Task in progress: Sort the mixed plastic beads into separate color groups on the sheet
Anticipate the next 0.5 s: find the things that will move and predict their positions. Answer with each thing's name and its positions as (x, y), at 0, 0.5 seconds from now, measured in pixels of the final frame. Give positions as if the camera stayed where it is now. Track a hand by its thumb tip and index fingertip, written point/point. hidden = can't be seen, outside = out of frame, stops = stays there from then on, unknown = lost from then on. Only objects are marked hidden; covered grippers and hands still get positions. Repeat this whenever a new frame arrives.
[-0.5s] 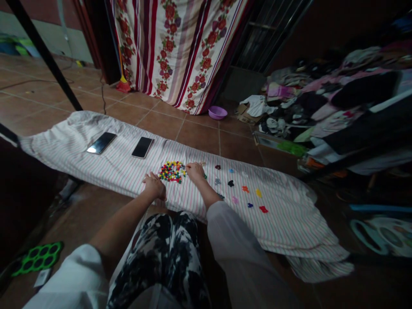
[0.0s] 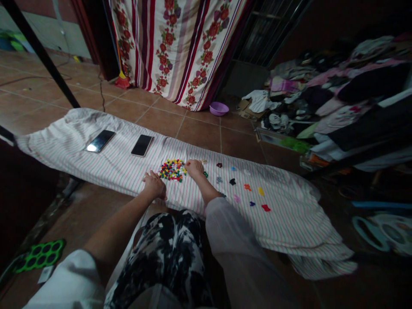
small plastic bead: (185, 165) (215, 175)
right hand: (188, 165)/(186, 167) (215, 176)/(214, 176)

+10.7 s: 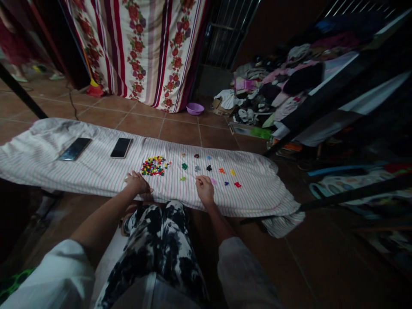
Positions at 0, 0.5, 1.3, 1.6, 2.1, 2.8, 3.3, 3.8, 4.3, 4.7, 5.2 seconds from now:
gray plastic bead: hidden hidden (167, 164) (167, 163) (176, 166) (204, 180) (204, 180) hidden hidden hidden hidden
right hand: (199, 180)/(195, 178) (178, 170)/(175, 168) (169, 164)/(168, 165) (170, 163)/(167, 162) (179, 168)/(175, 165) (206, 183)/(202, 180) (208, 183)/(204, 179) (190, 175)/(186, 173) (170, 167)/(165, 166) (166, 161)/(162, 161) (164, 161)/(163, 161)

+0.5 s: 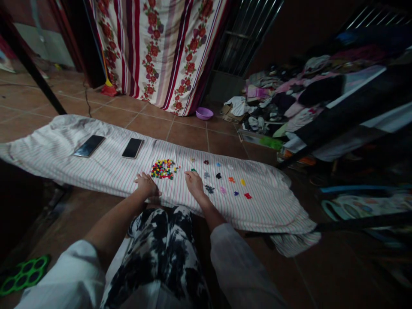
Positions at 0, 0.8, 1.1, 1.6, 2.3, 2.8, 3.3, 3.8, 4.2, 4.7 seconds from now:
gray plastic bead: hidden (176, 168) (176, 168) (185, 171) (213, 188) (213, 188) hidden hidden hidden hidden
right hand: (188, 176)/(184, 173) (179, 169)/(177, 169) (179, 168)/(176, 166) (188, 173)/(185, 170) (215, 191)/(211, 188) (218, 192)/(213, 187) (200, 182)/(195, 180) (179, 171)/(174, 170) (175, 166)/(171, 164) (173, 165)/(172, 165)

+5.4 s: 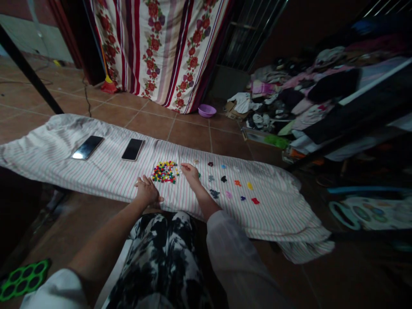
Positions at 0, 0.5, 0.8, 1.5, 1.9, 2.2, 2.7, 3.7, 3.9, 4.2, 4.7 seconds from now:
black plastic bead: (182, 166) (212, 172) (215, 174) (215, 176) (217, 177) hidden hidden hidden hidden hidden hidden
gray plastic bead: hidden hidden hidden hidden hidden hidden hidden (181, 162) (194, 165) (213, 177) (216, 190)
right hand: (182, 167)/(180, 165) (213, 175)/(211, 172) (216, 177)/(213, 174) (216, 179)/(212, 176) (219, 181)/(214, 175) (214, 174)/(209, 170) (184, 169)/(180, 168) (183, 165)/(181, 163) (196, 168)/(195, 166) (215, 179)/(213, 177) (218, 192)/(215, 190)

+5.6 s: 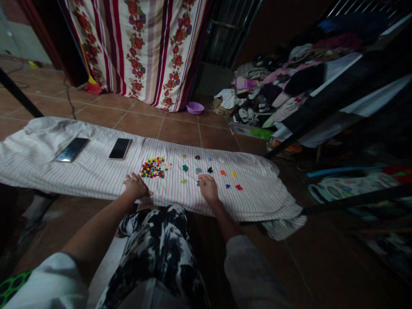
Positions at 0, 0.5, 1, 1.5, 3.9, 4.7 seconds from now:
gray plastic bead: hidden hidden hidden (161, 161) (208, 184) (202, 180)
right hand: (202, 180)/(198, 178) (177, 172)/(172, 171) (165, 163)/(160, 164) (162, 164)/(160, 164) (210, 189)/(205, 184) (205, 184)/(201, 179)

